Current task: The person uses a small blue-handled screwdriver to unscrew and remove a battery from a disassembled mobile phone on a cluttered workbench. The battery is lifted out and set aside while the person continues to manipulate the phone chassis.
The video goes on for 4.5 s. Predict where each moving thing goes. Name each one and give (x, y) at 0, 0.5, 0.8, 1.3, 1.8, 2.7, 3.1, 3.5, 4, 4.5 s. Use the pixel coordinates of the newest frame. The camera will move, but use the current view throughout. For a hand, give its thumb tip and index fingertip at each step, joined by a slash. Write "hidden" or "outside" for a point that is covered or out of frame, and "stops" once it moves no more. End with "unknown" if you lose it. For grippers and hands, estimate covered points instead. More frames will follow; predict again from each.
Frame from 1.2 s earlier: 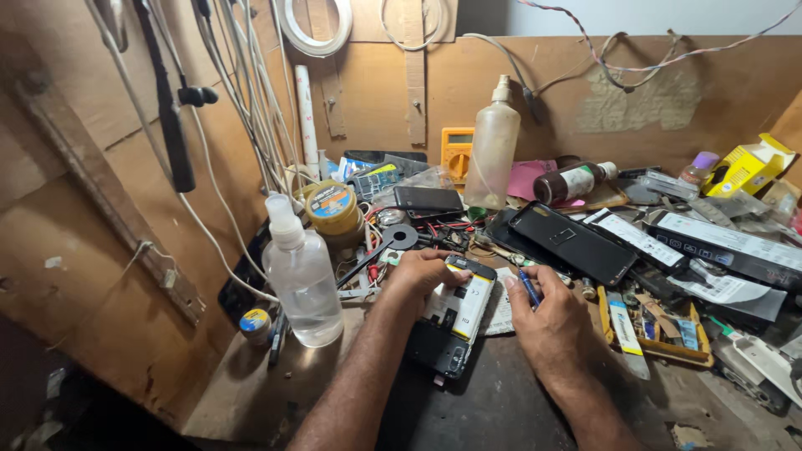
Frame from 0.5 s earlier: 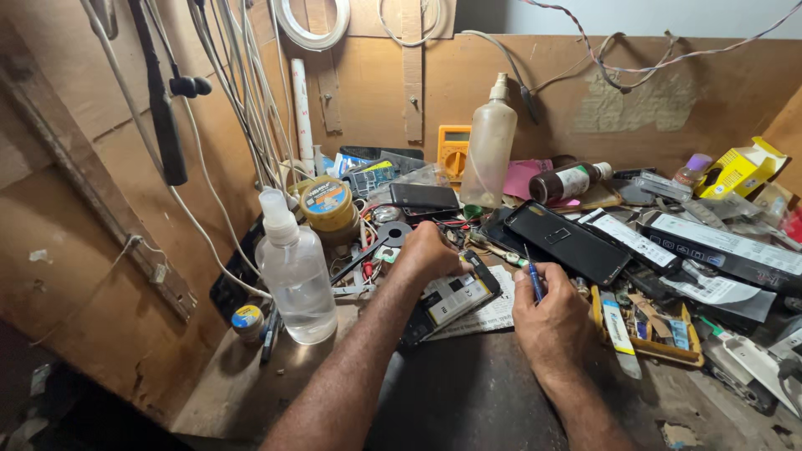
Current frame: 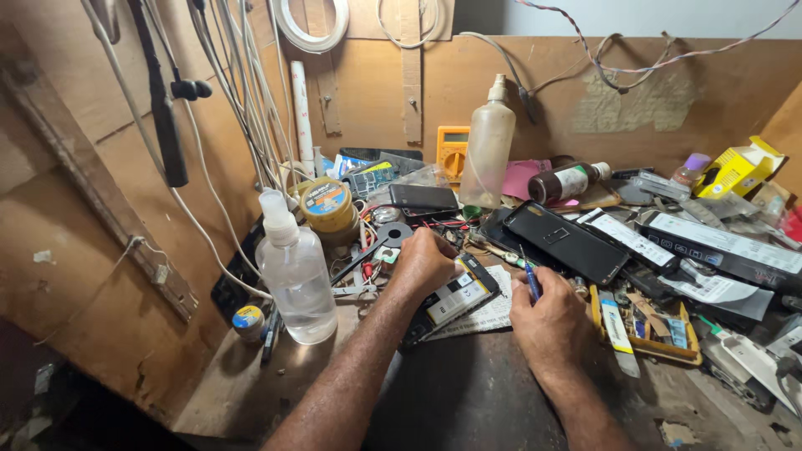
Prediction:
opened black phone with white and yellow label: (451, 301) (450, 300) (452, 301) (455, 299) (452, 304) (448, 316) stops
small blue-handled screwdriver: (530, 278) (525, 280) (526, 279) (544, 273) (553, 249) (558, 259) (515, 227) (498, 233) (485, 236) (479, 234)
left hand: (460, 271)/(451, 255) (454, 272)/(452, 254) (452, 273)/(455, 256) (455, 274)/(454, 258) (455, 272)/(453, 259) (461, 282)/(464, 267) stops
right hand: (516, 280)/(526, 280) (507, 288)/(515, 288) (510, 290)/(518, 291) (529, 275)/(532, 281) (553, 266)/(558, 232) (542, 258)/(549, 243) (496, 236)/(527, 197) (481, 244)/(514, 198) (469, 247)/(498, 198) (464, 250)/(486, 197)

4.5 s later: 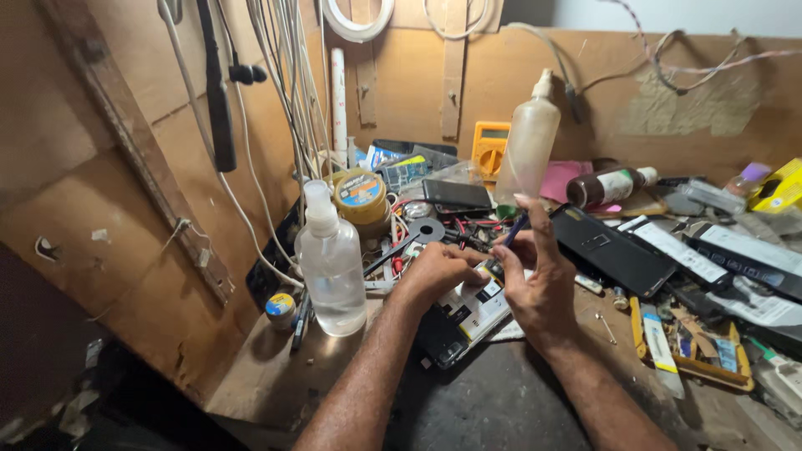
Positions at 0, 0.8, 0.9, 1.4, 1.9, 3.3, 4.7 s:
opened black phone with white and yellow label: (466, 314) (467, 314) (468, 314) (468, 314) (467, 314) (473, 300) (424, 299)
small blue-handled screwdriver: (513, 233) (517, 231) (516, 230) (519, 231) (520, 232) (586, 233) (577, 232)
left hand: (484, 280)/(488, 261) (486, 280)/(493, 260) (485, 280)/(491, 260) (486, 280)/(491, 261) (486, 280)/(491, 261) (493, 261)/(493, 243) (506, 278)/(514, 263)
right hand: (495, 248)/(523, 195) (510, 231)/(527, 192) (507, 234)/(526, 193) (505, 232)/(530, 190) (513, 233)/(534, 189) (586, 240)/(604, 216) (579, 242)/(596, 219)

